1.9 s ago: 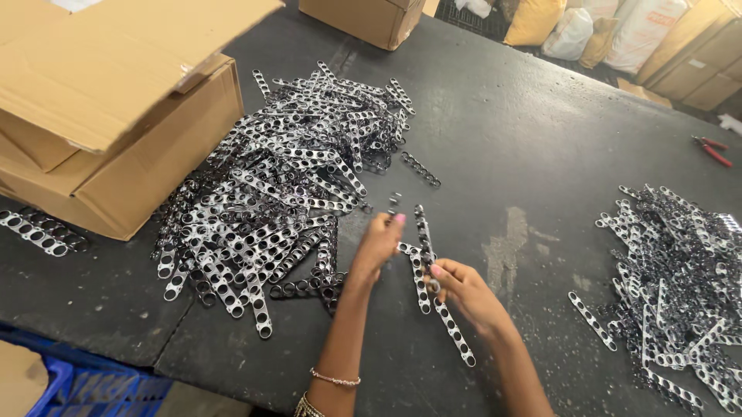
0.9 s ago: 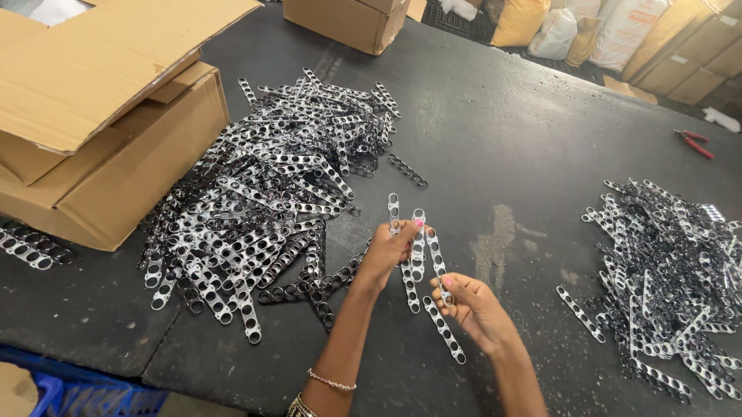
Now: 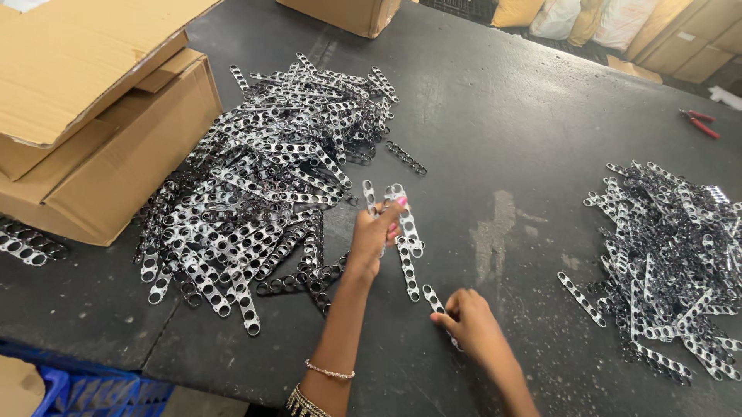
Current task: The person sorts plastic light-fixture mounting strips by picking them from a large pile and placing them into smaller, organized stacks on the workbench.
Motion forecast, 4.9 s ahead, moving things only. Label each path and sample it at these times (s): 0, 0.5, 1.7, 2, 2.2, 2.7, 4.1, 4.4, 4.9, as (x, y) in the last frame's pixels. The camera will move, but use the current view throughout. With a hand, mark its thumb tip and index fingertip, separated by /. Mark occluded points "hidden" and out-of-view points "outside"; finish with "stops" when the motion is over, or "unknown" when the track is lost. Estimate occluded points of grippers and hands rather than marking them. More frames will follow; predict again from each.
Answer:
bunch of silver mounting strips: (405, 220) (404, 227) (464, 268) (486, 296) (585, 302) hidden hidden hidden hidden
silver mounting strip: (442, 316) (417, 255) hidden hidden hidden hidden hidden hidden hidden
silver mounting strip: (371, 205) (371, 205) (371, 205) (371, 205) (371, 205) (371, 205) (499, 261) (499, 271) (513, 252)
bunch of silver and black strips: hidden hidden hidden hidden hidden hidden (413, 186) (418, 155) (489, 238)
left hand: (403, 201)/(397, 215) (401, 204)/(399, 215) (464, 241)/(482, 245) (496, 278)/(491, 264) (504, 288)/(486, 260) (503, 308)/(532, 320) (420, 192)/(412, 190) (417, 162)/(410, 153) (498, 244)/(487, 246)
right hand: (432, 316)/(452, 312) (403, 267)/(426, 267) (471, 259)/(457, 252) (472, 303)/(468, 299) (569, 302)/(573, 304) (420, 249)/(422, 215) (489, 257)/(500, 230) (494, 249)/(501, 230) (522, 239)/(509, 237)

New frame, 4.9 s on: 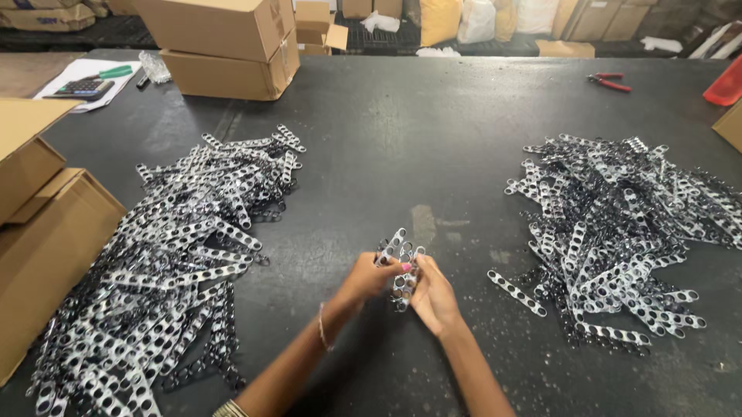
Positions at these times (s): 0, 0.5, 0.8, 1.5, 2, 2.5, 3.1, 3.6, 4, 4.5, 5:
silver mounting strip: (415, 272) (413, 288) (421, 283) hidden hidden hidden hidden hidden hidden hidden hidden
bunch of silver and black strips: (394, 264) (381, 279) (386, 282) (391, 300) (391, 297) (384, 306) (392, 296) (390, 295) (394, 293) (402, 301) (522, 247)
silver mounting strip: hidden hidden hidden hidden hidden (276, 327) (322, 337) stops
left hand: (407, 266)/(400, 271) (382, 274)/(395, 278) (379, 271)/(396, 281) (379, 265)/(386, 258) (262, 361)/(222, 374) (292, 335)/(285, 335) (390, 306)/(381, 322) (385, 306)/(386, 317) (388, 300)/(386, 315) (362, 366)/(358, 357) outside
right hand: (421, 256)/(410, 258) (409, 260)/(400, 267) (409, 260)/(413, 272) (380, 286)/(379, 289) (378, 289)/(382, 294) (374, 293)/(372, 299) (388, 279)/(383, 286) (394, 273)/(382, 282) (391, 274)/(372, 288) (394, 282)/(390, 293) (513, 280)/(493, 249)

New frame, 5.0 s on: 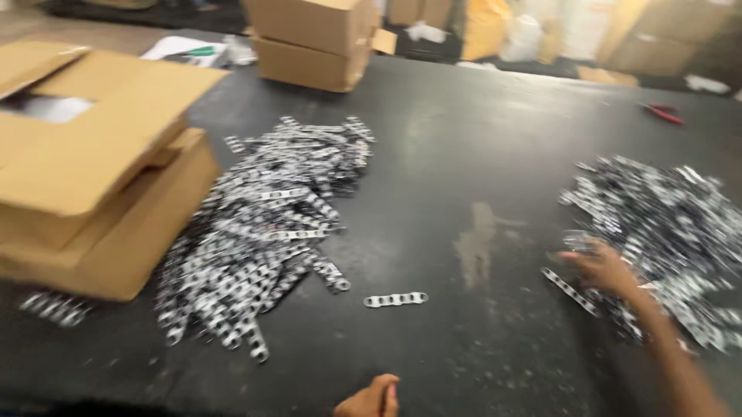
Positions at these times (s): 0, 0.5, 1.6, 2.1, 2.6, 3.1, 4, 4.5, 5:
bunch of silver and black strips: hidden hidden hidden (446, 246) (434, 282) (457, 265) (451, 266) (417, 275) (419, 281)
handful of silver and black strips: hidden hidden (281, 269) (382, 286) (383, 278) (377, 264) (423, 276) (365, 243) (369, 248)
left hand: (385, 389)/(388, 381) (395, 381)/(396, 375) (292, 299)/(277, 282) (382, 289)/(375, 270) (388, 277)/(379, 264) (381, 263)/(380, 255) (424, 262)/(435, 268) (359, 228)/(369, 229) (366, 232)/(376, 236)
right hand: (569, 277)/(554, 246) (410, 309)/(407, 281) (309, 270)/(321, 249) (443, 248)/(429, 250) (421, 298)/(437, 296) (444, 273)/(442, 280) (433, 276)/(434, 281) (420, 286)/(403, 258) (420, 290)/(418, 273)

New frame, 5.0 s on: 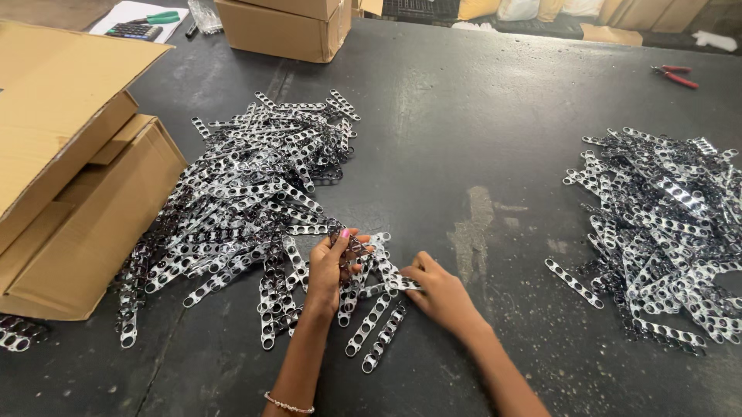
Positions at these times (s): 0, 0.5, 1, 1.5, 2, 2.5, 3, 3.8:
bunch of silver and black strips: (406, 281) (433, 282) (429, 263) (414, 279) (524, 289) hidden hidden hidden
handful of silver and black strips: (349, 247) (354, 246) (402, 271) hidden hidden hidden hidden hidden
left hand: (344, 230)/(356, 233) (351, 234)/(363, 236) (399, 256)/(409, 255) (404, 258)/(423, 253) (365, 240)/(370, 231) (341, 232)/(325, 223) (372, 279)/(355, 250) (378, 266)/(370, 265)
right hand: (407, 291)/(405, 272) (427, 289)/(422, 293) (426, 263)/(423, 264) (400, 294)/(400, 272) (502, 291)/(508, 293) (546, 211)/(554, 199) (381, 279)/(397, 245) (407, 281)/(411, 263)

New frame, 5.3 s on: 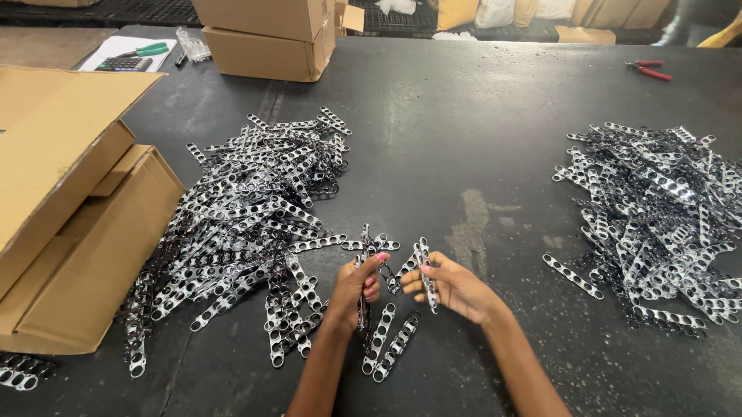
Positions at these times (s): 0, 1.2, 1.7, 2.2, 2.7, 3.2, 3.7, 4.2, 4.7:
bunch of silver mounting strips: (427, 276) (436, 257) (412, 270) (428, 270) (494, 242) hidden hidden hidden hidden
bunch of silver and black strips: (365, 284) (362, 287) (367, 280) (375, 284) (385, 296) (385, 282) (385, 265) (419, 280) (412, 285)
left hand: (381, 257)/(387, 260) (378, 257)/(386, 259) (386, 259)/(393, 261) (395, 265)/(397, 272) (385, 256)/(400, 251) (387, 263)/(396, 250) (394, 265)/(399, 249) (388, 257)/(404, 242) (386, 252)/(394, 243)
right hand: (426, 266)/(421, 265) (426, 270)/(420, 258) (417, 278)/(410, 257) (418, 268)/(410, 270) (484, 245)/(479, 241) (535, 236)/(539, 233) (416, 270)/(415, 273) (419, 272)/(408, 272) (400, 284)/(400, 285)

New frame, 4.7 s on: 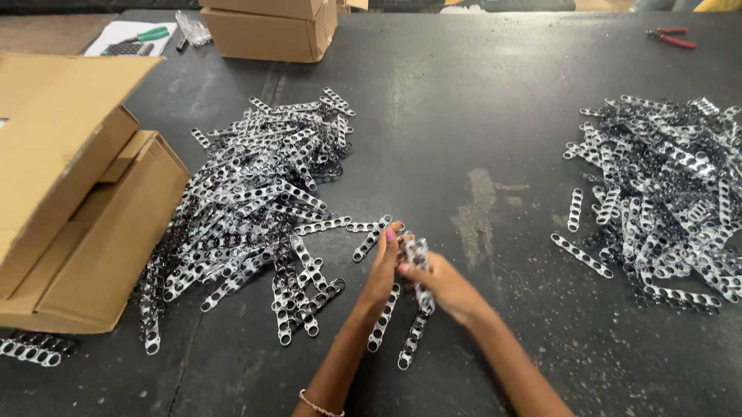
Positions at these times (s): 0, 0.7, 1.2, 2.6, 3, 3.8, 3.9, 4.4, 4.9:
bunch of silver and black strips: (416, 269) (478, 237) (479, 237) (452, 244) stops
silver mounting strip: (384, 319) (412, 308) (415, 304) (421, 313) stops
silver and black mounting strip: (414, 335) (439, 300) (453, 303) (479, 238) hidden hidden hidden hidden hidden
left hand: (389, 235)/(398, 226) (426, 326)/(409, 316) (415, 317)/(405, 306) (439, 255)/(428, 252) (436, 250)/(425, 250) (434, 245)/(431, 233) (435, 246)/(432, 231) (420, 250)/(427, 243) (432, 245)/(432, 249)
right hand: (403, 268)/(404, 268) (469, 226)/(471, 229) (471, 225)/(473, 228) (447, 240)/(446, 244) (451, 238)/(453, 248) (453, 230)/(450, 241) (454, 230)/(444, 235) (456, 233)/(436, 230) (449, 232)/(436, 230)

